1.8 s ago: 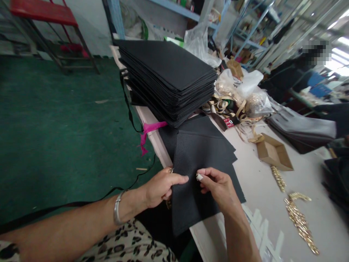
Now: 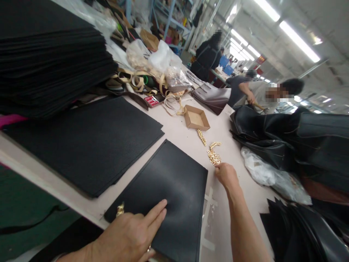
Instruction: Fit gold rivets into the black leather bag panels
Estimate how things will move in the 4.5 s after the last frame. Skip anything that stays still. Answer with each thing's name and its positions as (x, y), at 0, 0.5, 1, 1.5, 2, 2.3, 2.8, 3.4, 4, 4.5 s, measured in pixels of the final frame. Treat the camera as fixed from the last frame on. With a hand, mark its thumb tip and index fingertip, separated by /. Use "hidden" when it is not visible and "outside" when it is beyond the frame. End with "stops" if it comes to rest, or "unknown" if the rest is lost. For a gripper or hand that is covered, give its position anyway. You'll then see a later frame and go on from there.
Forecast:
black leather panel: (166, 196) (165, 201) (160, 201) (159, 197) (161, 194) (166, 196) (166, 199) (244, 239) stops
bunch of gold fittings: (120, 210) (124, 212) (124, 212) (126, 214) (123, 218) (124, 214) (119, 209) (155, 230) (137, 216) (127, 215)
small gold rivet: (216, 167) (191, 185) (168, 209) (169, 205) (168, 205) (170, 205) (166, 201) hidden hidden hidden
left hand: (145, 246)/(165, 213) (155, 254)/(166, 219) (156, 255)/(165, 216) (154, 244)/(165, 219) (153, 241)/(165, 221) (154, 246)/(166, 220) (152, 240)/(164, 221) (156, 240)/(159, 238) (132, 223)/(141, 223) (126, 216)/(137, 228)
right hand: (219, 169)/(216, 169) (191, 186)/(190, 185) (170, 208)/(169, 211) (171, 203)/(171, 208) (172, 202)/(171, 205) (194, 185)/(201, 182) (195, 179)/(196, 174) (233, 235)/(232, 218) (136, 227)/(138, 227) (137, 214)/(121, 206)

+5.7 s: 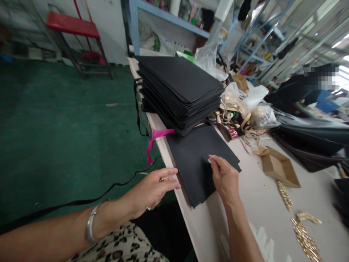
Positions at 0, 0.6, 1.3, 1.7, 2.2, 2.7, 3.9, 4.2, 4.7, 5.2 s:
black leather panel: (202, 162) (204, 188) (225, 220) (231, 226) (235, 220) (232, 219) (232, 213) (235, 215) (232, 217) (237, 220)
bunch of gold fittings: (162, 179) (166, 165) (185, 189) (195, 201) (191, 196) (188, 192) (185, 224) (186, 225) (187, 228) hidden
gold ring fitting: (209, 159) (202, 193) (269, 233) (243, 232) hidden hidden (222, 204) (222, 206) (223, 204) (229, 209)
left hand: (179, 182)/(177, 172) (181, 169)/(178, 165) (200, 199)/(192, 195) (214, 215)/(204, 211) (212, 197)/(207, 208) (206, 197)/(198, 183) (219, 208)/(206, 200) unknown
right hand: (213, 161)/(209, 158) (208, 195)/(201, 192) (268, 234)/(254, 226) (247, 232)/(245, 227) (231, 211)/(224, 201) (231, 214)/(227, 208) (223, 204)/(220, 203) (222, 204)/(224, 205) (236, 217)/(233, 213) (236, 223)/(231, 219)

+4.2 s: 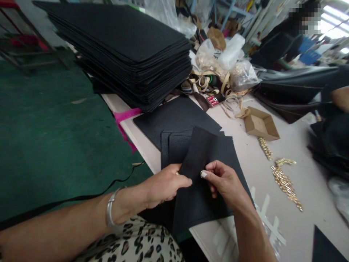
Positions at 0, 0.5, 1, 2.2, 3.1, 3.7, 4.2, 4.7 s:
black leather panel: (210, 178) (209, 183) (219, 190) outside (266, 237) (259, 226) (254, 220) (254, 220)
bunch of gold fittings: (162, 200) (164, 202) hidden (231, 215) (201, 208) (202, 211) stops
right hand: (200, 172)/(205, 172) (217, 180)/(215, 177) (218, 184)/(213, 182) outside (246, 234)/(243, 236) (245, 231)/(245, 239) (251, 240)/(246, 241) (249, 237)/(246, 240)

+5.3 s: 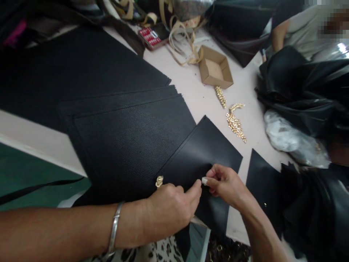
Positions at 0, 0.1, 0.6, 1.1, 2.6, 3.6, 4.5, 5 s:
black leather panel: (205, 171) (207, 172) (214, 188) (205, 224) stops
bunch of gold fittings: (159, 182) (159, 179) (159, 177) (187, 199) hidden (111, 186) (102, 185) (97, 185)
small gold rivet: (203, 180) (203, 179) (204, 178) outside hidden hidden hidden hidden
gold ring fitting: hidden hidden hidden hidden hidden (118, 192) (108, 192) (102, 192)
left hand: (190, 208)/(200, 193) (189, 205)/(200, 191) (192, 212)/(202, 198) (186, 206)/(201, 193) (124, 211)/(152, 158) (115, 192)/(141, 160) (115, 201)/(129, 169) (109, 201)/(123, 176)
right hand: (203, 179)/(207, 180) (204, 177)/(208, 176) (234, 188)/(237, 176) unknown

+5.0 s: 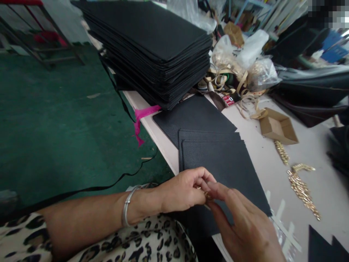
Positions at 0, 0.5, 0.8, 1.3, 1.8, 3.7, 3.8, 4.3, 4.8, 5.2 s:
black leather panel: (222, 176) (222, 176) (222, 176) (222, 176) (222, 176) (259, 213) (254, 213) (242, 206) (243, 209) (243, 204)
bunch of gold fittings: (200, 188) (199, 189) (202, 192) (189, 193) (154, 204) (200, 189) (198, 191) (193, 185) (195, 190) (196, 190)
gold ring fitting: (208, 196) (207, 193) (207, 196) (216, 194) (214, 179) hidden hidden hidden hidden hidden
small gold rivet: hidden hidden hidden hidden hidden hidden hidden (334, 218) (318, 213) (245, 214)
left hand: (209, 204)/(216, 190) (214, 203)/(216, 195) (209, 206)/(215, 197) (205, 204)/(211, 190) (184, 179)/(182, 170) (221, 217)/(245, 207) (217, 220)/(240, 211) (210, 221)/(233, 212) (223, 244)/(237, 217) (227, 249)/(236, 218)
right hand: (217, 202)/(206, 189) (219, 203)/(208, 197) (217, 207)/(205, 207) (222, 199)/(218, 196) (215, 180)/(215, 179) unknown

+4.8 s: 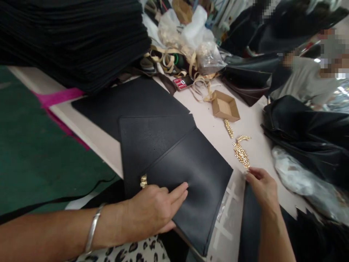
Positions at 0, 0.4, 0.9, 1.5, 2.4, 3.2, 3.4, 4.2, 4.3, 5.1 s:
black leather panel: (188, 186) (186, 182) (186, 179) (184, 174) (185, 175) (218, 203) (230, 213) (281, 253) (281, 253) hidden
black leather panel: (147, 142) (147, 142) (147, 142) (147, 142) (147, 142) (147, 142) (147, 142) (161, 155) stops
bunch of gold fittings: (144, 181) (146, 181) (148, 183) (147, 187) (146, 187) (165, 213) (164, 208) (159, 213) (159, 211) (93, 161)
small gold rivet: (247, 171) (185, 190) (182, 187) (183, 185) (184, 184) (212, 208) (227, 222) outside hidden hidden
left hand: (173, 224)/(187, 195) (176, 227)/(185, 196) (177, 224)/(184, 198) (175, 212)/(181, 202) (174, 212)/(184, 199) (161, 219)/(193, 209) (163, 221)/(188, 204) (159, 220)/(182, 184) (157, 220)/(181, 184) (105, 163)/(119, 148)
right hand: (245, 172)/(246, 170) (192, 189)/(192, 188) (190, 186)/(191, 187) (193, 189)/(191, 192) (191, 186)/(190, 181) (257, 220)/(254, 209) unknown

